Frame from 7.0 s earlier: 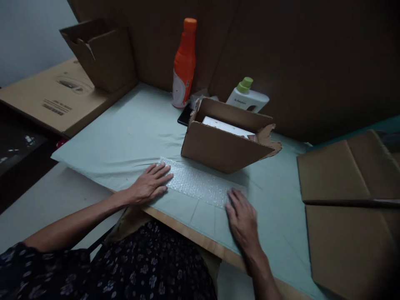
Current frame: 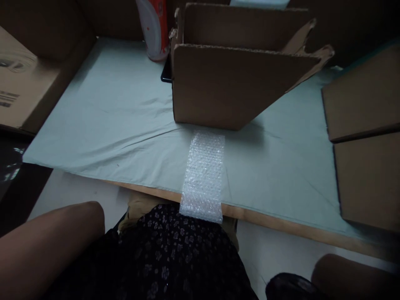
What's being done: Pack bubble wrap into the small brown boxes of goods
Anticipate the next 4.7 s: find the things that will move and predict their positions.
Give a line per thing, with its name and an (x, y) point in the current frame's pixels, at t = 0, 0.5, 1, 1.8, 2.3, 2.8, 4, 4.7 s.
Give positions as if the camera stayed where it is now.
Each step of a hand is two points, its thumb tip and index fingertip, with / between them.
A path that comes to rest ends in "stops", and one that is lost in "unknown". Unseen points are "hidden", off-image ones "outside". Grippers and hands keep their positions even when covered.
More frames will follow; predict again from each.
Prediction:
bubble wrap strip: (204, 175) (204, 175) (204, 175) (201, 165) (199, 162) (195, 164) hidden (189, 71)

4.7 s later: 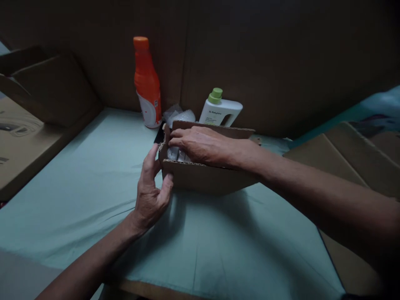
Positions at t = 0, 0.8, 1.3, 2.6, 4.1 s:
bubble wrap strip: (175, 153) (180, 176) (183, 191) hidden hidden
small brown box with white carton: (209, 167) (257, 181) (230, 190) (329, 169) (321, 163)
small brown box with red and white pouch: (47, 88) (47, 88) (47, 88) hidden (34, 103)
left hand: (170, 172)/(159, 146) (210, 201)/(200, 165) (199, 248)/(178, 204) (289, 198)/(279, 174) (9, 115)/(12, 119)
right hand: (180, 145)/(170, 146) (256, 215)/(256, 203) (247, 210)/(251, 193) (302, 211)/(305, 201) (202, 212)/(198, 202)

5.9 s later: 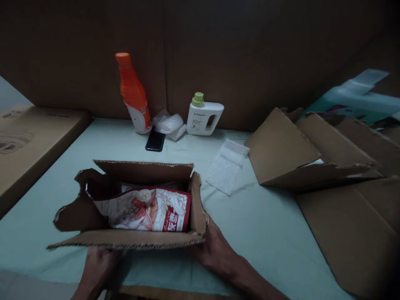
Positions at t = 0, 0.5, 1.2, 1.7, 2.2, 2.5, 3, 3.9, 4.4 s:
small brown box with red and white pouch: (138, 208) (199, 147) (182, 142) stops
bubble wrap strip: (227, 166) (230, 158) (232, 151) (209, 239) (208, 244) (210, 243) (218, 254) (216, 258) (211, 269)
left hand: (118, 233)/(117, 242) (170, 172)/(168, 158) (164, 201)/(155, 179) (168, 236)/(171, 221) (181, 258)/(188, 260) (182, 258)/(188, 258) (175, 275)/(184, 231) (187, 260)/(195, 239) (186, 264)/(195, 242)
right hand: (185, 243)/(185, 202) (211, 173)/(215, 166) (217, 167)/(224, 153) (204, 270)/(197, 253) (237, 203)/(237, 190) (229, 297)/(204, 278) (221, 262)/(221, 279) (222, 266)/(213, 254) (214, 270)/(207, 255)

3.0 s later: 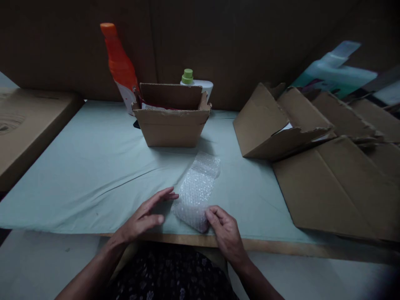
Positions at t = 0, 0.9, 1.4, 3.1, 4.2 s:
small brown box with red and white pouch: (172, 117) (172, 117) (172, 117) (171, 148) (220, 149)
bubble wrap strip: (198, 192) (197, 196) (192, 202) hidden hidden
left hand: (167, 217)/(175, 189) (179, 213)/(185, 197) (178, 215)/(185, 198) (148, 169)/(158, 168) (177, 174)/(172, 160)
right hand: (204, 209)/(204, 222) (206, 213)/(199, 206) (200, 217)/(195, 208) unknown

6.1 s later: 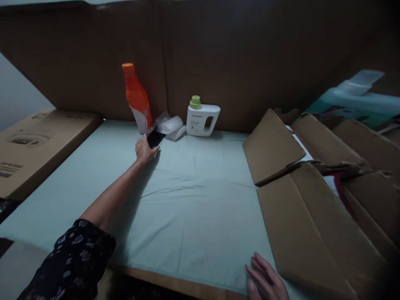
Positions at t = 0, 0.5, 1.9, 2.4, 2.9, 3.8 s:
black smartphone: (155, 138) (144, 161) (133, 164) (122, 143) (130, 136) (127, 140)
left hand: (157, 146)/(144, 134) (143, 171)/(136, 157) (130, 176)/(114, 160) (122, 152)/(105, 141) (135, 147)/(121, 136) (166, 185)/(166, 168)

